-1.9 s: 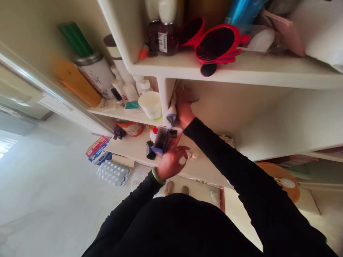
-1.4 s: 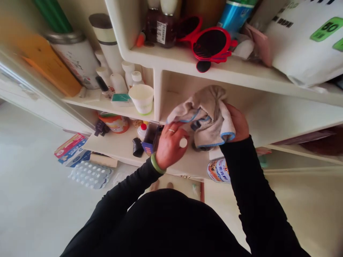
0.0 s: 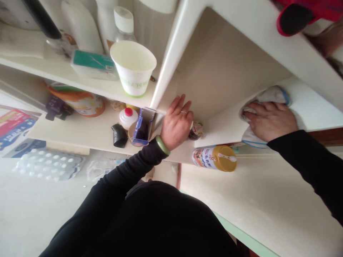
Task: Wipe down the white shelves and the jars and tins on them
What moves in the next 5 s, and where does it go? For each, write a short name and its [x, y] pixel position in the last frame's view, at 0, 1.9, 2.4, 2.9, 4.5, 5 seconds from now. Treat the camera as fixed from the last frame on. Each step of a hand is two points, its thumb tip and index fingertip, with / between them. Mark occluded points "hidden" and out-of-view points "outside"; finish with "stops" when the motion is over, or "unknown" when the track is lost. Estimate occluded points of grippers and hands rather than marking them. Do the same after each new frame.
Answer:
grey cloth with blue trim: [265, 104] [218, 124] [218, 124] [219, 124] [171, 97] [172, 93]
right hand: [248, 113]/[243, 117] [210, 129]/[208, 133] [213, 131]/[212, 135] [214, 132]/[213, 136] [173, 79]/[173, 73] [177, 84]/[175, 75]

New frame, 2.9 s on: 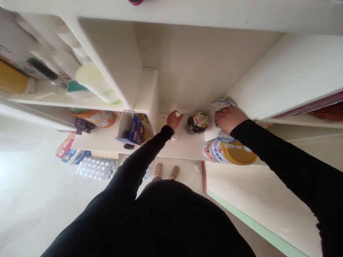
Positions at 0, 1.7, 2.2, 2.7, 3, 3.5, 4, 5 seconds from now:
grey cloth with blue trim: [223, 111] [157, 96] [155, 92] [155, 99] [166, 120] [194, 142] [179, 146] [158, 101]
small white pill bottle: [177, 114] hidden hidden hidden hidden [142, 62] [142, 62] hidden
pair of small white pill bottles: [174, 137] [174, 137] [174, 137] [174, 137] [174, 137] [174, 137] [173, 138] [146, 67]
right hand: [219, 121]/[220, 125] [152, 79]/[152, 73] [156, 82]/[153, 75] [156, 89]/[148, 82] [168, 109]/[159, 105] [196, 141]/[193, 137] [179, 140]/[175, 132] [152, 77]/[154, 71]

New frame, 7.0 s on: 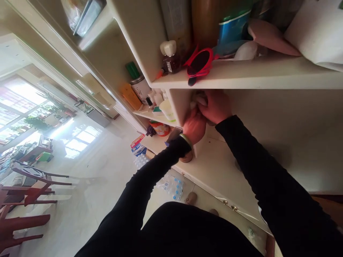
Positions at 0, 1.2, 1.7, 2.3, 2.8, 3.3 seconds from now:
grey cloth with blue trim: [202, 100] [199, 107] [207, 120] [237, 144] outside outside
left hand: [201, 119]/[208, 114] [203, 121]/[206, 116] [204, 119]/[208, 109] [243, 149]/[241, 127] outside outside
right hand: [197, 101]/[198, 95] [201, 108]/[193, 106] [207, 118]/[208, 112] [261, 135]/[235, 127] unknown

